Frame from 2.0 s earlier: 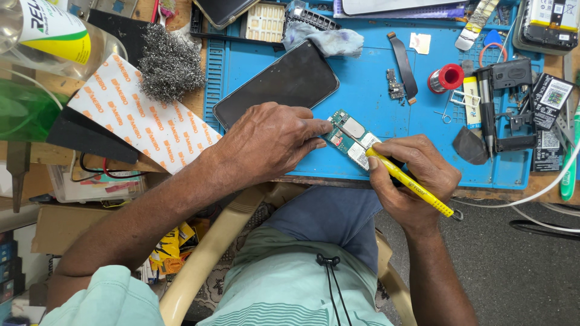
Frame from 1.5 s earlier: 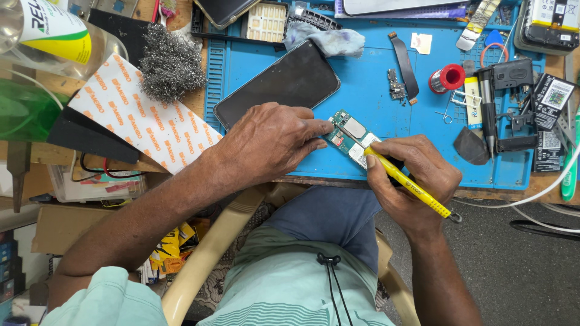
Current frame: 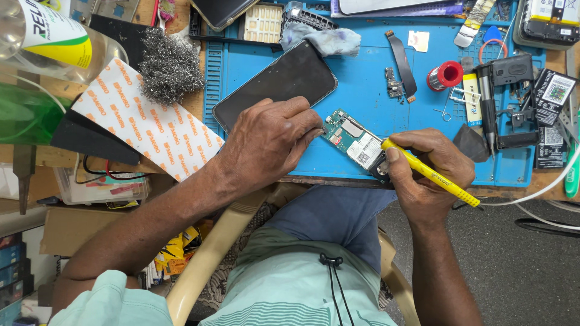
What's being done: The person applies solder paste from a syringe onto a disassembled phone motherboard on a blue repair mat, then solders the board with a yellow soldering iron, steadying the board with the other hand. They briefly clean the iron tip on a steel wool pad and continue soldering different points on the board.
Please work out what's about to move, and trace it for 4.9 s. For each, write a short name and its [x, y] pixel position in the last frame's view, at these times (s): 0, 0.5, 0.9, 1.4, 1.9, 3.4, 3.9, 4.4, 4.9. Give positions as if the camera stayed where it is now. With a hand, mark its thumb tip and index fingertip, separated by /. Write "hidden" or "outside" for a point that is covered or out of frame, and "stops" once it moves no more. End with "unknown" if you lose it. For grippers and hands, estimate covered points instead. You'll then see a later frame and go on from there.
yellow soldering iron: [414, 163] [494, 184] [486, 184] [486, 182] [488, 191] [399, 166] [402, 166] [400, 167] [397, 167]
left hand: [318, 135]/[313, 129] [316, 143]/[312, 128] [316, 152]/[312, 124] [315, 155]/[310, 124] [319, 152]/[311, 124] [319, 136]/[321, 121] stops
right hand: [393, 146]/[397, 142] [476, 161]/[487, 154] [471, 163]/[481, 158] [469, 161]/[479, 154] [467, 170]/[471, 166] [375, 152]/[381, 143] [379, 152]/[385, 142] [375, 154]/[381, 144] [374, 154]/[379, 145]

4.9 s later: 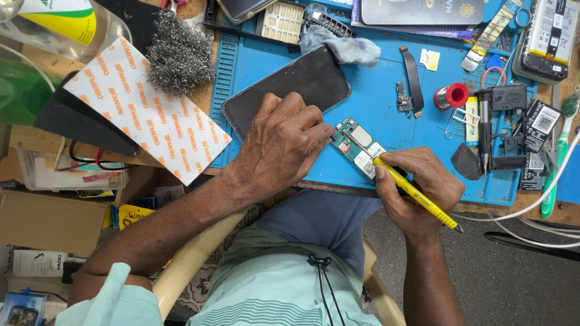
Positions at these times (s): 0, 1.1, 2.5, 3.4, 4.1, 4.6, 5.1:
yellow soldering iron: [401, 180] [411, 180] [412, 182] [411, 180] [412, 181] [407, 180] [402, 180]
left hand: [327, 142]/[330, 132] [325, 142]/[324, 132] [331, 141]/[328, 136] [326, 138]/[325, 132] [329, 141]/[326, 137] [319, 152]/[336, 137] [320, 155]/[337, 136]

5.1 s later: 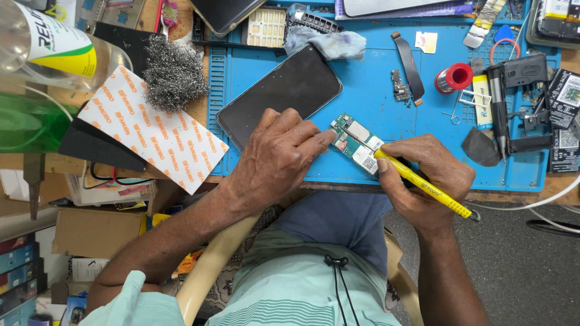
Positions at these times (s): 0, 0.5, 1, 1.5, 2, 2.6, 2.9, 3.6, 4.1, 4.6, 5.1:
yellow soldering iron: [406, 172] [403, 173] [403, 173] [407, 173] [405, 172] [404, 174] [415, 171] [412, 175] [424, 175] [411, 175] [409, 174]
left hand: [318, 153]/[334, 132] [318, 154]/[335, 133] [318, 152]/[336, 134] [319, 153]/[335, 133] [319, 153]/[335, 133] [319, 153]/[335, 132] [319, 148]/[329, 130] [321, 151]/[328, 132] [334, 153]/[334, 120] [334, 151]/[328, 123] [335, 151]/[326, 125]
right hand: [380, 157]/[389, 147] [376, 158]/[385, 148] [377, 157]/[385, 148] [381, 157]/[388, 146] [378, 158]/[387, 147] [380, 159]/[389, 148] [390, 155]/[395, 148] [388, 156]/[396, 143] [392, 158]/[401, 151] [383, 155]/[390, 150] [382, 155]/[386, 149]

